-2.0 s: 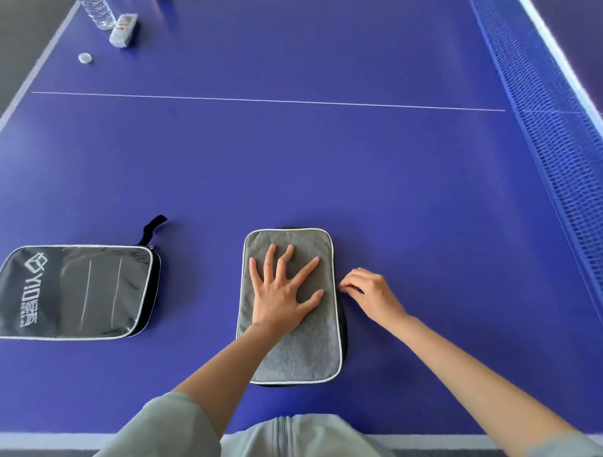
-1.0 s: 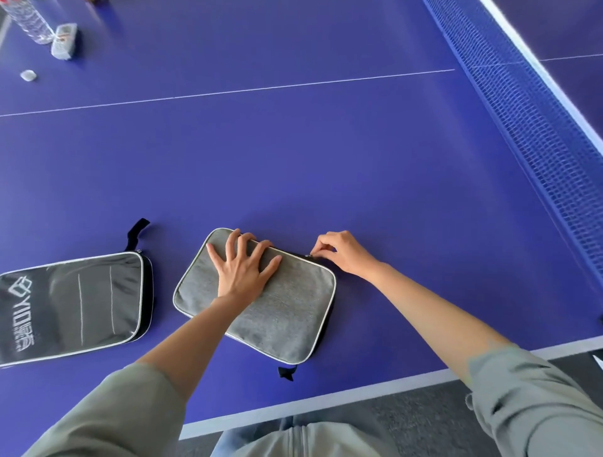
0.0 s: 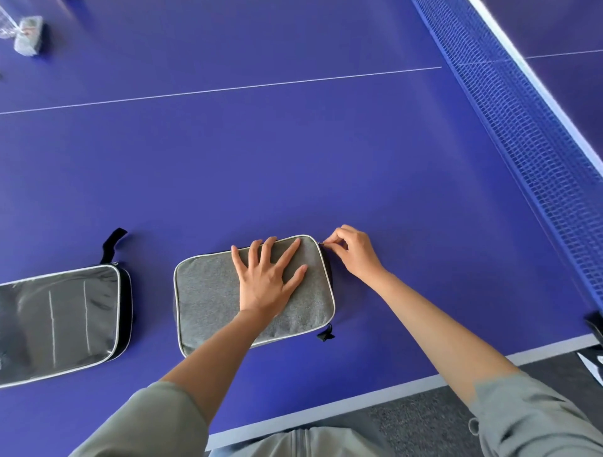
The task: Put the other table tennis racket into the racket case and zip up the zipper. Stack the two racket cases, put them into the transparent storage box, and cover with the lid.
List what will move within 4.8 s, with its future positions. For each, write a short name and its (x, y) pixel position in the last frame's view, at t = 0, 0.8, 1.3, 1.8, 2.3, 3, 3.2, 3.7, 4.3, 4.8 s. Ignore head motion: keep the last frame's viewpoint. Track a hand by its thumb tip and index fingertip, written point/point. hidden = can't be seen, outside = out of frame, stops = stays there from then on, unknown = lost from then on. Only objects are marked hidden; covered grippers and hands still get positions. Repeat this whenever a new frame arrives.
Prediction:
gray fabric racket case: (254, 295) (254, 294) (255, 296) (250, 287) (146, 287) outside (4, 325) (12, 324) (8, 319) (4, 321)
black racket case with white logo: (45, 323) (45, 323) (45, 323) (45, 323) (45, 323) (45, 323) (45, 323) (45, 323) (53, 365) (52, 368)
left hand: (301, 265)/(295, 242) (300, 264)/(294, 239) (229, 319)/(206, 301) (222, 315)/(213, 329) (92, 327)/(82, 335) outside outside outside outside outside
right hand: (328, 244)/(329, 245) (337, 327)/(336, 331) (318, 316)/(324, 318) (295, 299)/(305, 295) (202, 304)/(216, 290) (34, 349)/(73, 331) (52, 346)/(84, 336) (37, 352)/(88, 361) (36, 334)/(71, 354) (32, 339)/(69, 327)

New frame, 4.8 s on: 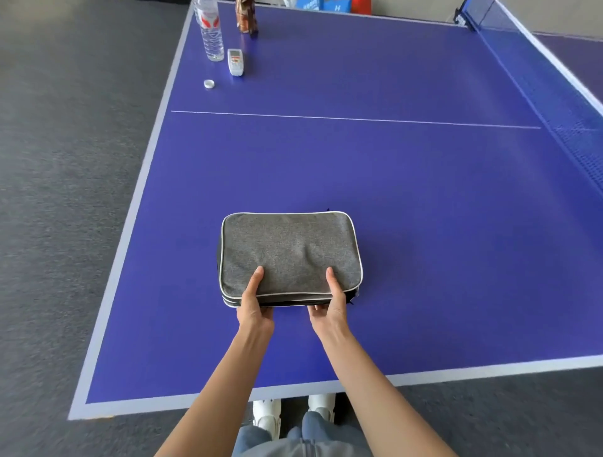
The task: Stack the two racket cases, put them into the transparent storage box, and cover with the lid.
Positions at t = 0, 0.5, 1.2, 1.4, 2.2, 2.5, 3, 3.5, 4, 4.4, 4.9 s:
gray fabric racket case: (290, 254) (469, 315) outside outside outside outside outside outside outside outside outside
black racket case with white logo: (290, 302) (433, 363) outside outside outside outside outside outside outside outside outside
left hand: (268, 268)/(262, 275) (432, 315)/(412, 311) outside outside outside outside outside outside outside outside outside
right hand: (323, 267)/(321, 269) (507, 356)/(498, 346) outside outside outside outside outside outside outside outside outside

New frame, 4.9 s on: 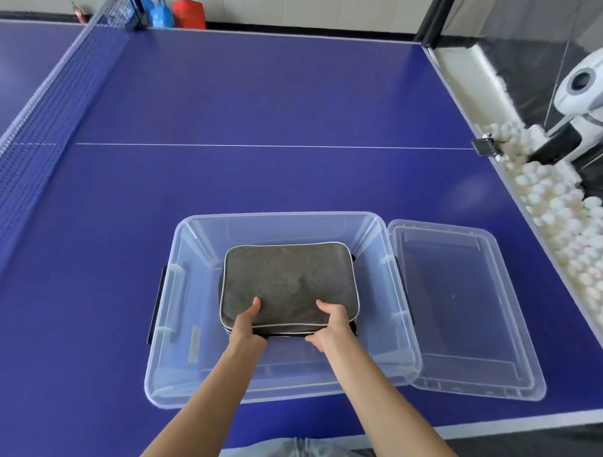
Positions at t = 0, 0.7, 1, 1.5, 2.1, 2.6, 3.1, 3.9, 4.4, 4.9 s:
transparent plastic box lid: (462, 303) (462, 303) (462, 303) (456, 307) (443, 306) (469, 254) (465, 134) (317, 220) (306, 256) (286, 282)
left hand: (269, 296)/(265, 303) (287, 286)/(277, 273) (379, 256)/(378, 243) (451, 303)/(439, 284) (414, 309)/(410, 292) (438, 264)/(419, 253) (400, 190)/(377, 174) (252, 225)/(265, 228) (251, 311)/(252, 286) (250, 385)/(243, 362)
right hand: (308, 303)/(311, 309) (314, 307)/(321, 307) (392, 270)/(400, 259) (512, 307)/(514, 290) (510, 310)/(522, 296) (553, 245)/(557, 230) (590, 105)/outside (328, 231)/(293, 200) (307, 308)/(282, 292) (277, 387)/(257, 358)

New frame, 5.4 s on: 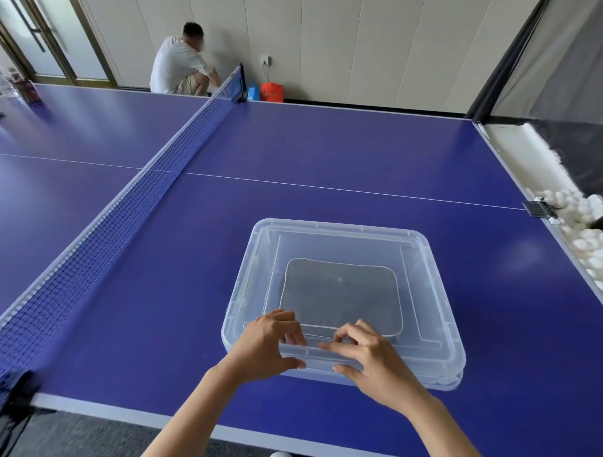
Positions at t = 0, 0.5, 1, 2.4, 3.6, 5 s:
left hand: (307, 364)/(303, 346) (315, 340)/(312, 326) (317, 303)/(315, 275) (250, 270)/(243, 280) (379, 293)/(377, 265) (357, 285)/(353, 259)
right hand: (331, 369)/(317, 342) (333, 341)/(329, 323) (346, 303)/(350, 274) (290, 289)/(293, 261) (431, 291)/(440, 290) (367, 287)/(371, 262)

